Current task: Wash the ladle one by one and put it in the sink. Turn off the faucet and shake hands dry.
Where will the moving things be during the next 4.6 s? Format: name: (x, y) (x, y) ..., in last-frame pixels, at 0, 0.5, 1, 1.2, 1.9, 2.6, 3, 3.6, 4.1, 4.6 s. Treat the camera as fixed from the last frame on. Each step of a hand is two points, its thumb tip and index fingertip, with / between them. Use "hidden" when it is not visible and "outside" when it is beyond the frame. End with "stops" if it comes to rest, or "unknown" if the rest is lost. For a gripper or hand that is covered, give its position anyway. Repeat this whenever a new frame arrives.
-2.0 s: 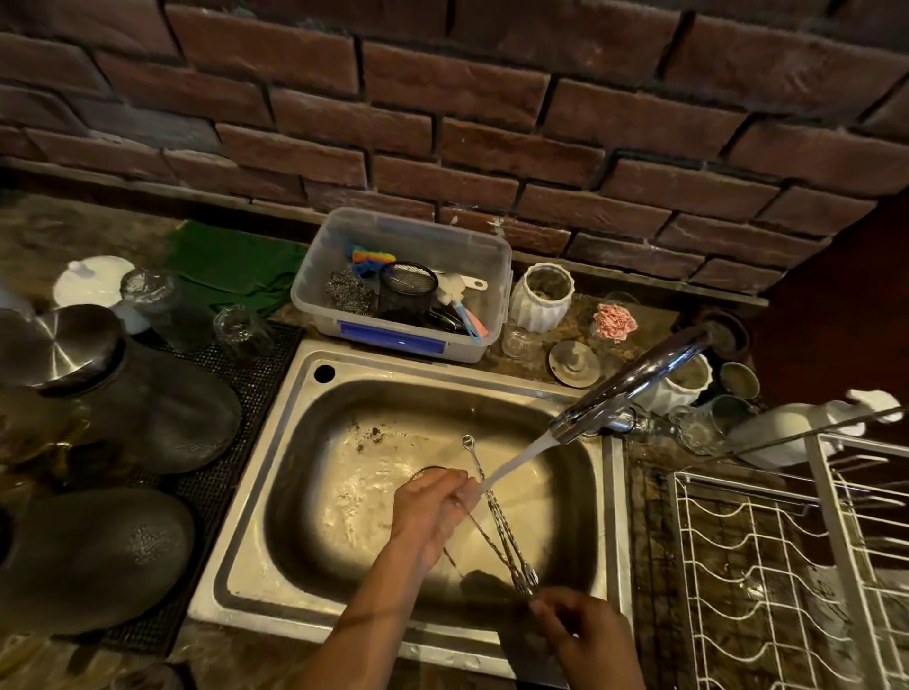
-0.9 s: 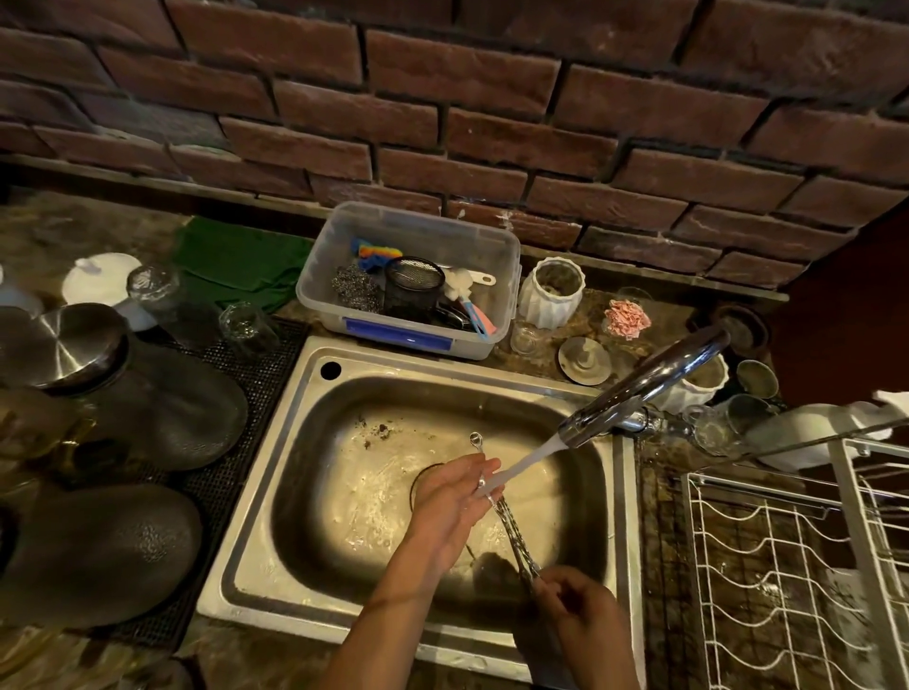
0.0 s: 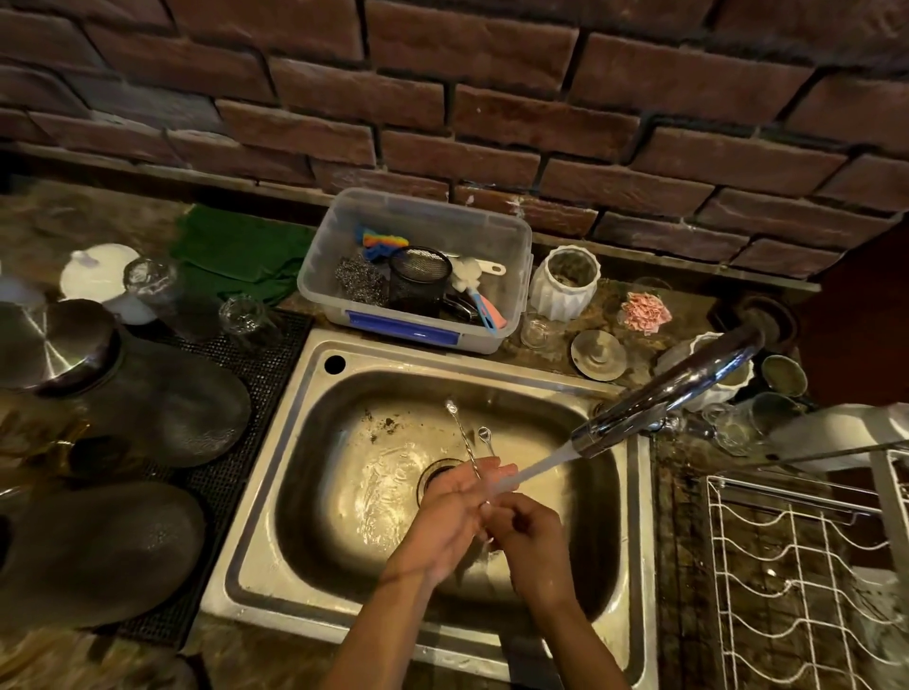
long twisted metal bar spoon: (479, 481) (464, 448) (457, 433) (459, 433) (476, 487) (491, 544) (480, 533) (510, 500) stops
left hand: (501, 482)/(509, 466) (469, 430)/(481, 420) (466, 426)/(471, 409) (477, 442)/(473, 420) (482, 482)/(493, 475) (473, 489)/(484, 486) (482, 506)/(486, 500) (455, 505)/(464, 499) (463, 513)/(467, 508) (447, 510)/(460, 506)
right hand: (486, 509)/(476, 512) (500, 461)/(470, 467) (493, 478)/(467, 480) (476, 488)/(463, 480) (506, 550)/(492, 555) (508, 595)/(503, 591) (487, 552)/(480, 571) (520, 514)/(512, 508) (521, 512)/(521, 510) (467, 505)/(451, 513)

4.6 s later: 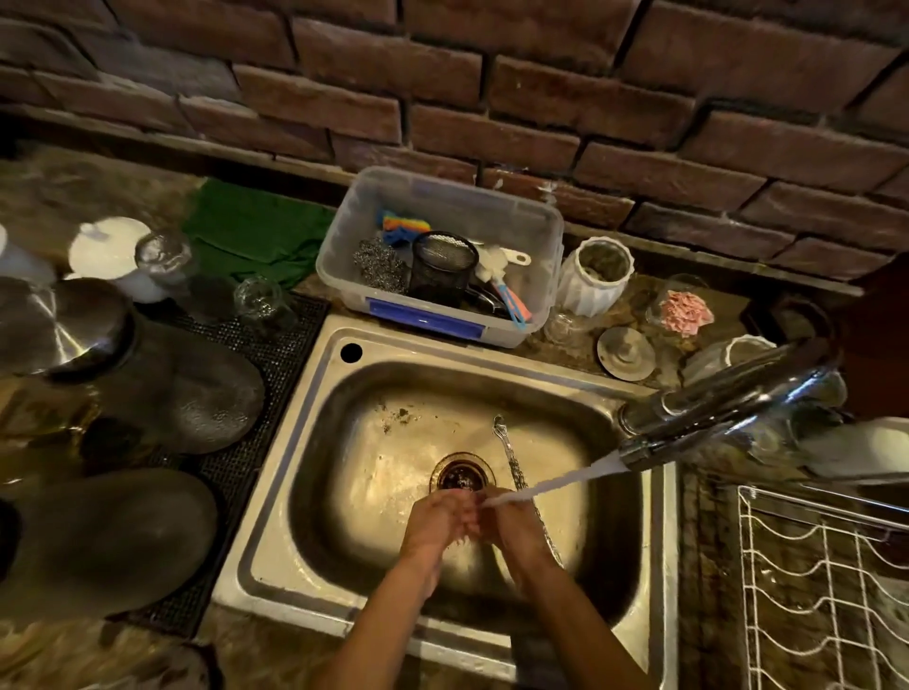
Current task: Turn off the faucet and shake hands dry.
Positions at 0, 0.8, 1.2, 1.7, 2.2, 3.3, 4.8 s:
chrome faucet handle: (704, 432) (704, 432) (704, 432) (704, 432) (704, 432) (704, 432) (677, 466)
left hand: (464, 508)/(478, 504) (429, 546)/(419, 489) (396, 578)/(377, 490) (413, 539)/(358, 379) unknown
right hand: (485, 504)/(469, 511) (499, 575)/(523, 516) (509, 609)/(550, 529) (642, 631)/(796, 505) unknown

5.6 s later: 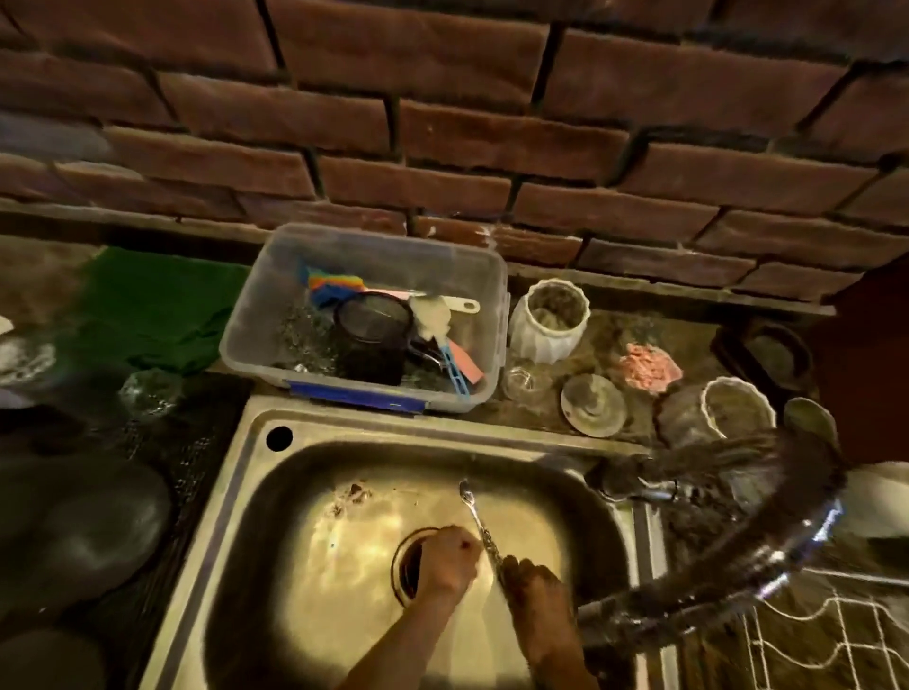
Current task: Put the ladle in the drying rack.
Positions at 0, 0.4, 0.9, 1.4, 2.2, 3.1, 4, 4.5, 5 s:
long twisted metal bar spoon: (497, 565) (498, 570) (497, 573) (472, 605) outside hidden outside outside outside
left hand: (473, 546)/(475, 553) (482, 527)/(475, 534) (478, 539)/(476, 545) (451, 564)/(456, 566) (471, 622)/(481, 662) unknown

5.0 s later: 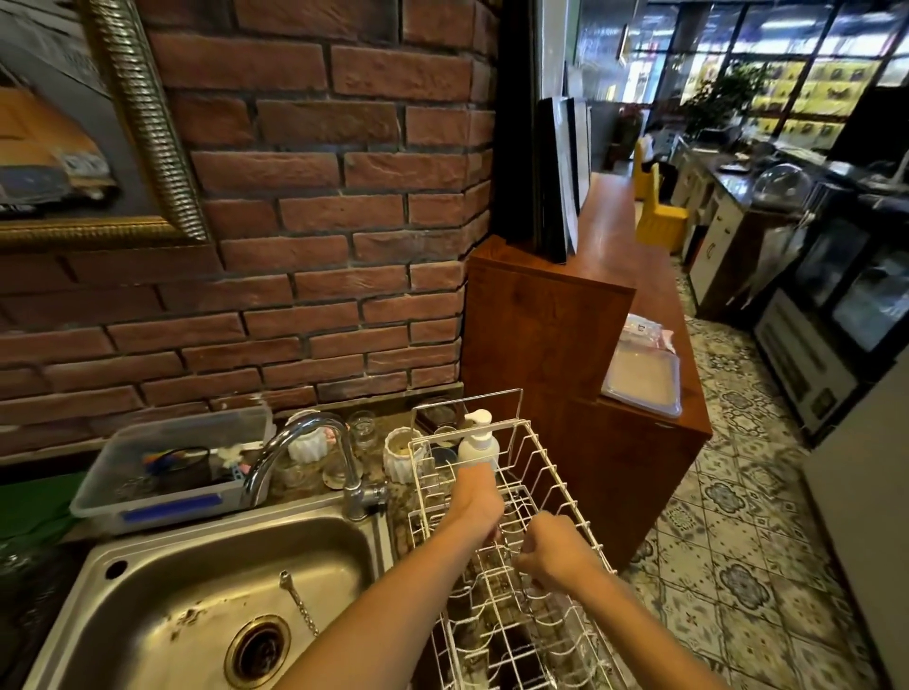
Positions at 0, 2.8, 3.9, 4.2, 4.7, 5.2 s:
long twisted metal bar spoon: (308, 620) (288, 620) (204, 597) (259, 580) (442, 560) (498, 551)
left hand: (488, 500)/(494, 497) (274, 601)/(267, 590) (185, 530)/(186, 528) (230, 502)/(233, 503) (425, 491)/(420, 492) (472, 494)/(458, 475)
right hand: (519, 560)/(524, 564) (287, 616)/(285, 624) (193, 598)/(194, 598) (234, 577)/(245, 575) (431, 565)/(440, 568) (494, 559)/(495, 560)

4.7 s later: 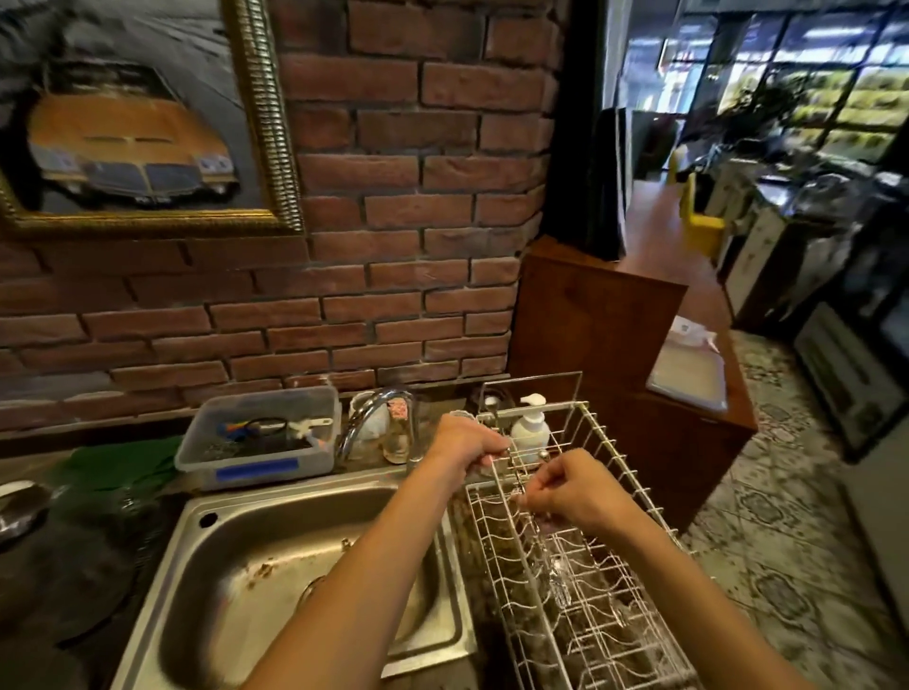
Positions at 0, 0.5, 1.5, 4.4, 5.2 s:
long twisted metal bar spoon: (525, 505) (570, 507) (568, 517) hidden (519, 486)
long twisted metal bar spoon: (348, 546) (348, 546) (348, 546) (361, 573) (305, 523)
left hand: (508, 447)/(501, 450) (541, 459)/(527, 443) (544, 467)/(536, 464) (349, 561)/(345, 565) (289, 483)/(281, 482)
right hand: (521, 504)/(528, 508) (566, 512)/(567, 513) (564, 535)/(563, 522) (375, 576)/(379, 577) (291, 535)/(300, 533)

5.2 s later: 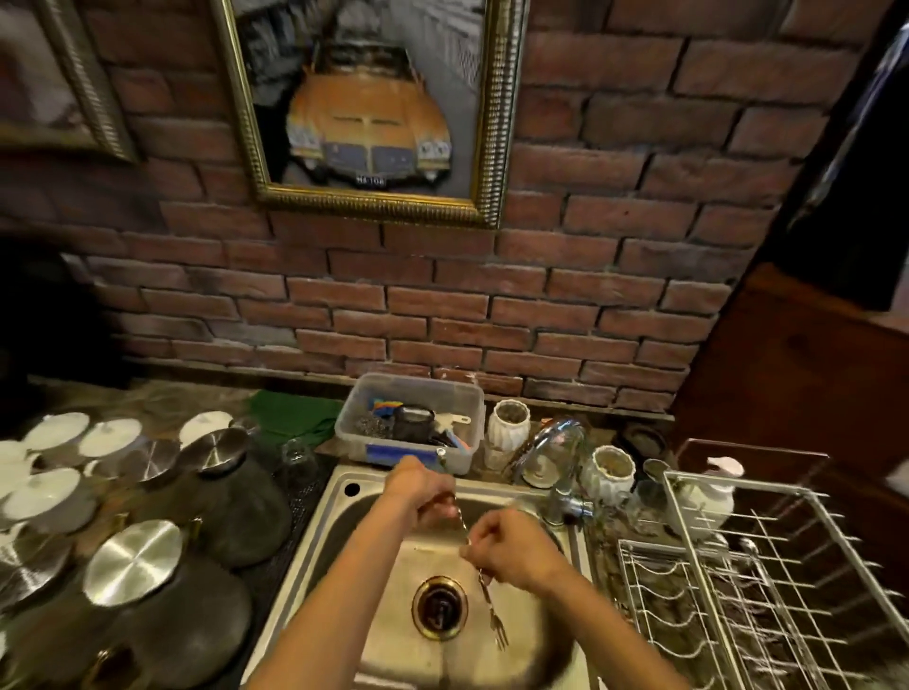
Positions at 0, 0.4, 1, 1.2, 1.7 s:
long twisted metal bar spoon: (470, 545) (594, 552) (812, 629) (821, 637) (811, 641)
left hand: (458, 495)/(450, 492) (571, 486)/(567, 490) (804, 566)/(773, 540) (808, 575)/(776, 542) (788, 579)/(770, 558)
right hand: (461, 557)/(471, 560) (590, 574)/(594, 563) (833, 642)/(842, 634) (854, 659)/(852, 647) (870, 680)/(855, 683)

